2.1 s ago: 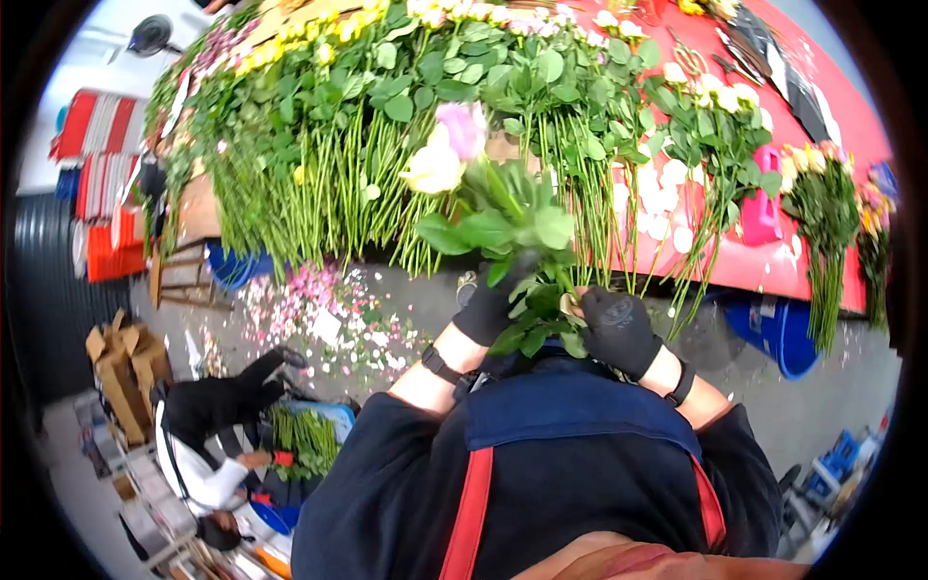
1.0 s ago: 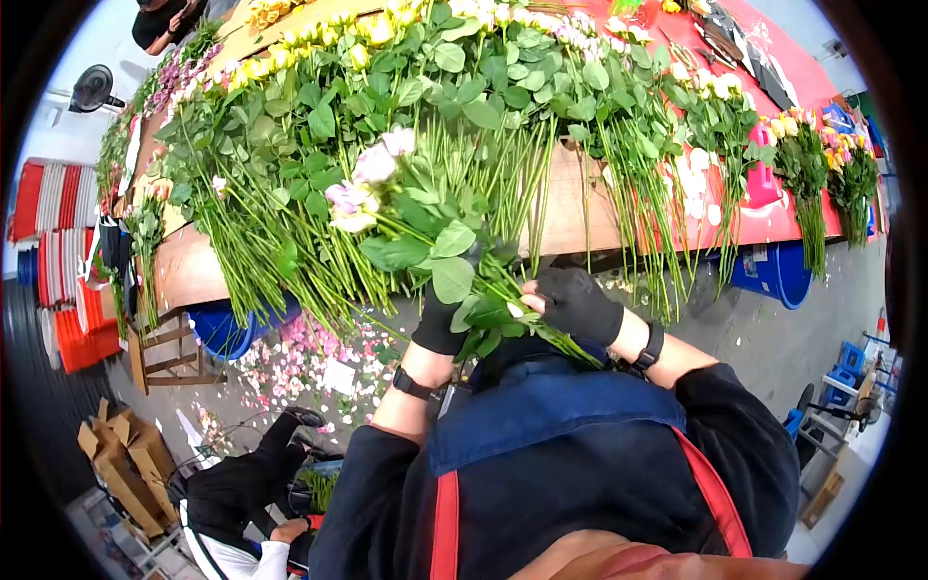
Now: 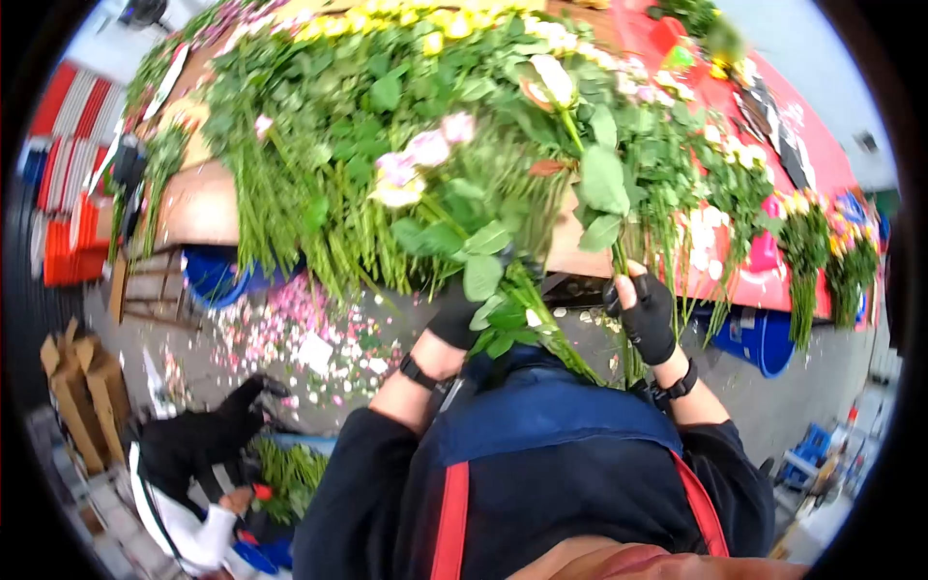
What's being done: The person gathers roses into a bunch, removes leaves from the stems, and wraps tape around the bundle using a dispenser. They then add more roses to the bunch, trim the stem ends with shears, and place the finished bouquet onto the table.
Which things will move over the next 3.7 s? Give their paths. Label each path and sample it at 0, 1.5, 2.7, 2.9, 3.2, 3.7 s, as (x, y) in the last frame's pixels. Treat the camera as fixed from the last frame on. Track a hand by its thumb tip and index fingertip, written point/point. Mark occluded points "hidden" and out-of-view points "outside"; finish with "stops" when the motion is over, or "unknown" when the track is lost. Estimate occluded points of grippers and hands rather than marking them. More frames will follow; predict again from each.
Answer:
mixed pink, yellow and cream rose bouquet: (467, 246) (274, 258) (219, 304) (213, 305) (214, 311) (204, 297)
left hand: (497, 259)/(510, 238) (303, 255)/(318, 254) (231, 307)/(238, 288) (202, 318)/(227, 293) (222, 310)/(232, 295) (205, 294)/(209, 274)
right hand: (621, 277)/(616, 268) (388, 204)/(403, 207) (283, 347)/(275, 331) (286, 347)/(282, 331) (219, 185)/(247, 173) (272, 135)/(280, 124)

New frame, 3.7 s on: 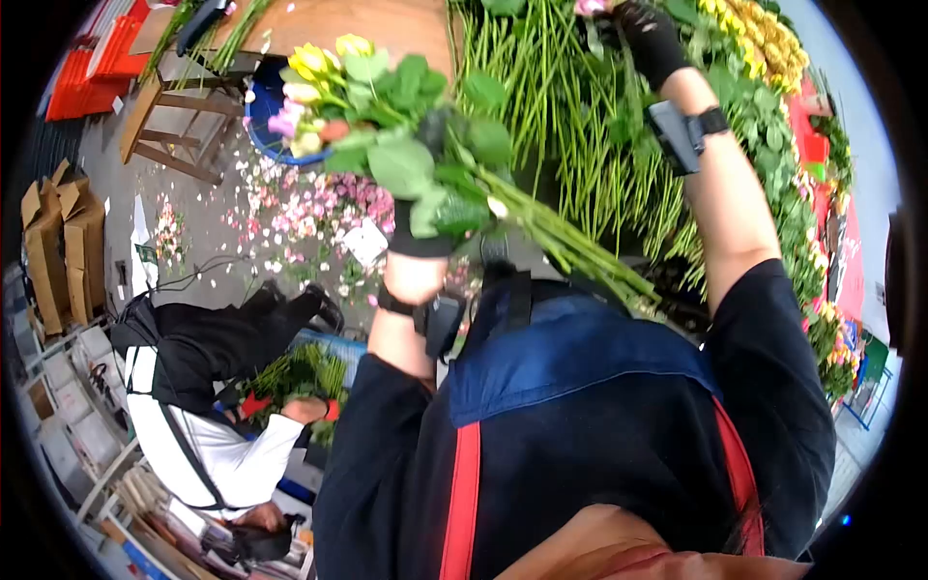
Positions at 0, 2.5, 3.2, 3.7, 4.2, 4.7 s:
mixed pink, yellow and cream rose bouquet: (413, 152) (602, 164) (653, 193) (617, 131) (573, 140) (533, 134)
left hand: (418, 148)/(446, 124) (620, 181)/(634, 184) (661, 198)/(668, 186) (655, 148)/(652, 128) (616, 194)/(616, 165) (587, 142)/(600, 134)
right hand: (605, 21)/(613, 18) (881, 199)/(882, 192) (801, 96)/(801, 89) (700, 97)/(698, 96) (697, 101)/(694, 103) (686, 171)/(680, 180)

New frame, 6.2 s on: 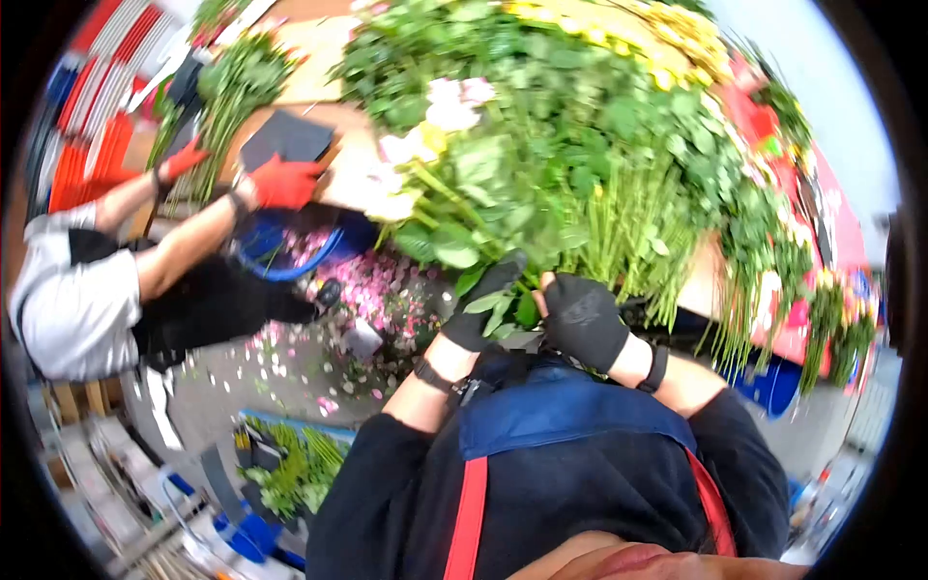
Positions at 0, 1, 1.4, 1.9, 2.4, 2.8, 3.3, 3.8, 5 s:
mixed pink, yellow and cream rose bouquet: (464, 210) (563, 237) (649, 298) (640, 309) (719, 311) (766, 400) (808, 363) (800, 321) (813, 355)
left hand: (508, 264)/(524, 251) (592, 275)/(609, 264) (675, 329)/(678, 316) (660, 352)/(663, 338) (731, 373)/(735, 362) (755, 432)/(763, 424) (808, 393)/(802, 398) (800, 355)/(801, 350) (814, 366)/(817, 354)
right hand: (538, 302)/(547, 289) (672, 175)/(670, 185) (688, 189)/(682, 191) (683, 184)/(681, 185) (722, 398)/(726, 389) (743, 437)/(752, 426) (772, 420)/(781, 413) (806, 368)/(806, 355) (815, 350)/(820, 339)

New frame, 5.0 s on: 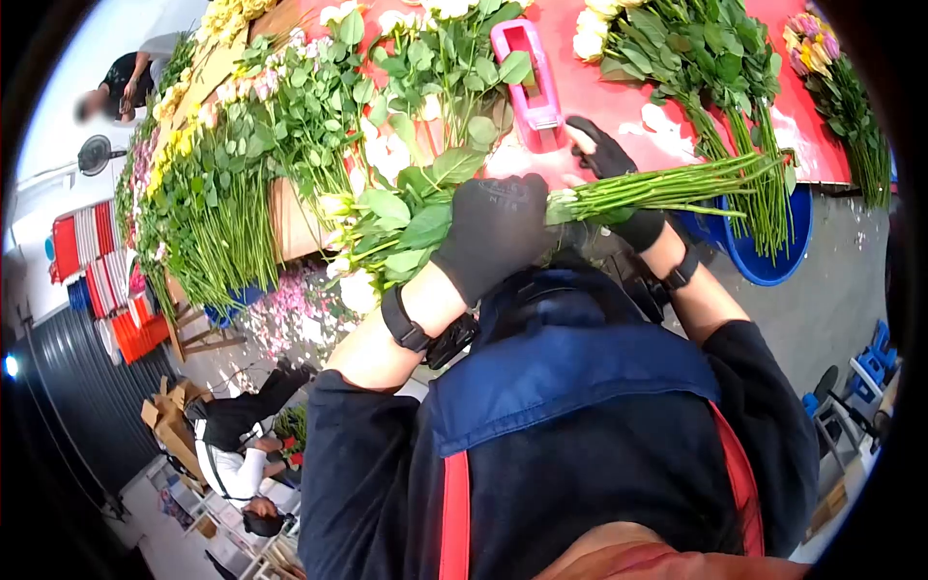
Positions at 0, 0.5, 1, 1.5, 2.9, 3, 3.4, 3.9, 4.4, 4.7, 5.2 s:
mixed pink, yellow and cream rose bouquet: (464, 220) (483, 253) (484, 262) (504, 260) (531, 253) (531, 251) (540, 263) (537, 266) (529, 265) (504, 268) (497, 272)
strip of clear tape: hidden hidden (543, 216) (549, 215) (549, 213) (542, 210) (553, 214) (551, 217) (555, 220) (572, 225) hidden
left hand: (553, 227)/(537, 194) (557, 266)/(530, 234) (543, 278)/(536, 261) (548, 276)/(546, 261) (550, 266)/(563, 248) (547, 266)/(563, 251) (559, 279)/(579, 249) (562, 285)/(588, 257) (558, 290)/(576, 265) (560, 297)/(560, 263) (553, 296)/(556, 255)
right hand: (568, 177)/(563, 141) (583, 298)/(586, 290) (564, 239)/(561, 232) (568, 237)/(566, 235) (595, 259)/(593, 233) (593, 264)/(593, 239) (607, 262)/(615, 253) (590, 252)/(589, 237) (607, 269)/(613, 257) (609, 226)/(605, 199) (587, 266)/(579, 252)

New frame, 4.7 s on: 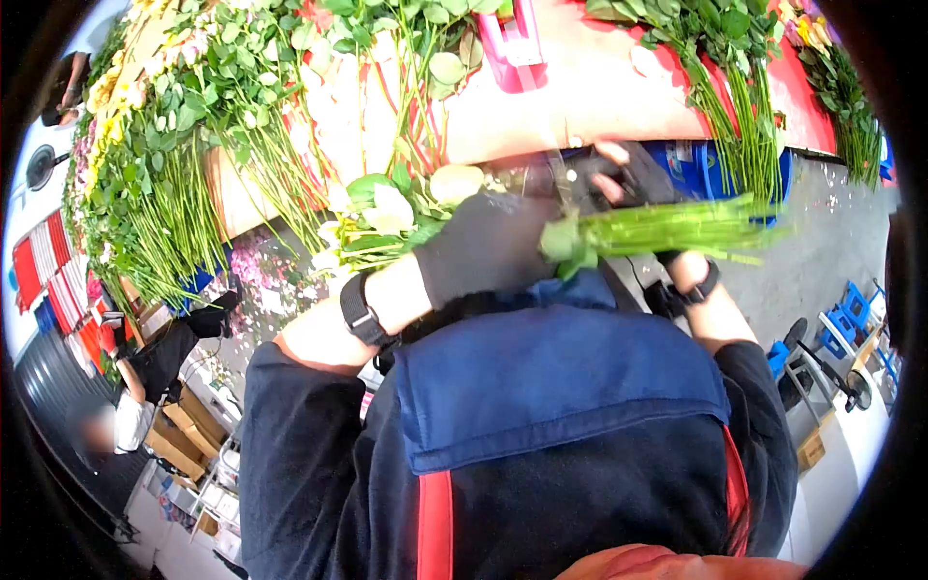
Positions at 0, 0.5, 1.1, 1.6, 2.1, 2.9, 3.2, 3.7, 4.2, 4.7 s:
mixed pink, yellow and cream rose bouquet: (486, 232) (476, 237) (414, 242) (470, 221) (459, 228) (412, 148) (461, 188) (489, 131) (578, 56) (788, 38)
left hand: (556, 266)/(554, 224) (546, 263)/(546, 214) (487, 261)/(479, 254) (537, 252)/(529, 236) (564, 267)/(550, 226) (517, 168)/(477, 137) (559, 217)/(529, 205) (613, 181)/(561, 119) (710, 188)/(716, 140) (653, 164)/(671, 136)
right hand: (603, 179)/(600, 149) (579, 225)/(568, 208) (516, 180)/(515, 171) (547, 251)/(544, 247) (554, 135)/(551, 107) (584, 136)/(540, 106) (570, 192)/(572, 140) (639, 174)/(602, 166) (709, 202)/(734, 171) (788, 125)/(789, 125)

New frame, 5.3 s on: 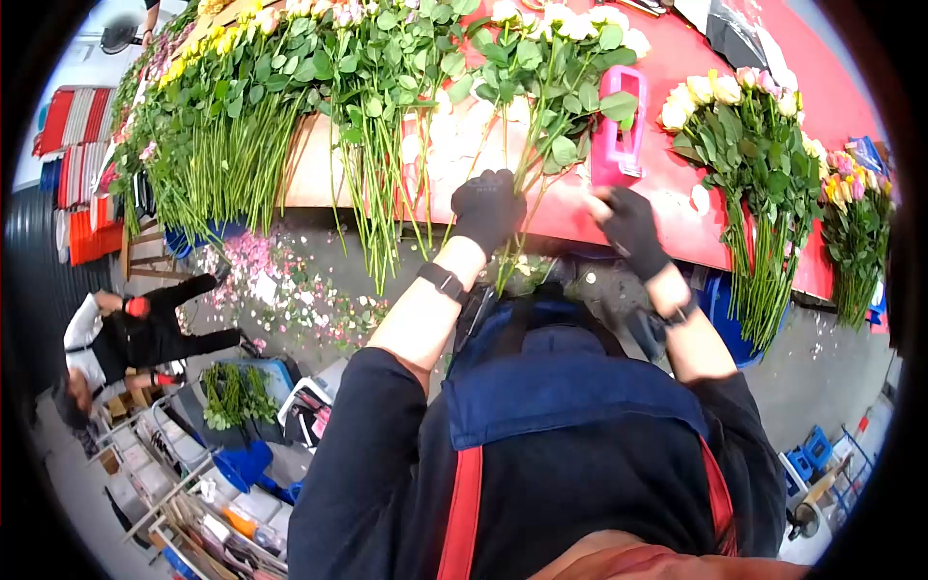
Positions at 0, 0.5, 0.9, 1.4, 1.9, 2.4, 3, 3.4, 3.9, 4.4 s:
bunch of white roses: (573, 87) (550, 72) (587, 24) (367, 197) (329, 226) (287, 263) (206, 229) (191, 214) (179, 208) (185, 185)
left hand: (530, 203)/(504, 185) (502, 208)/(505, 186) (440, 212)/(451, 201) (395, 200)/(409, 178) (372, 247)/(367, 215) (307, 262)/(347, 238) (236, 228)/(252, 224) (213, 213)/(234, 208) (198, 209)/(217, 202) (193, 199)/(207, 190)
right hand: (598, 199)/(599, 198) (539, 134)/(544, 142) (582, 163)/(580, 174) (533, 204)/(545, 195) (474, 258)/(482, 253) (399, 320)/(405, 310) (395, 127)/(417, 125) (314, 161)/(336, 153) (310, 156)/(316, 167) (243, 247)/(252, 246)

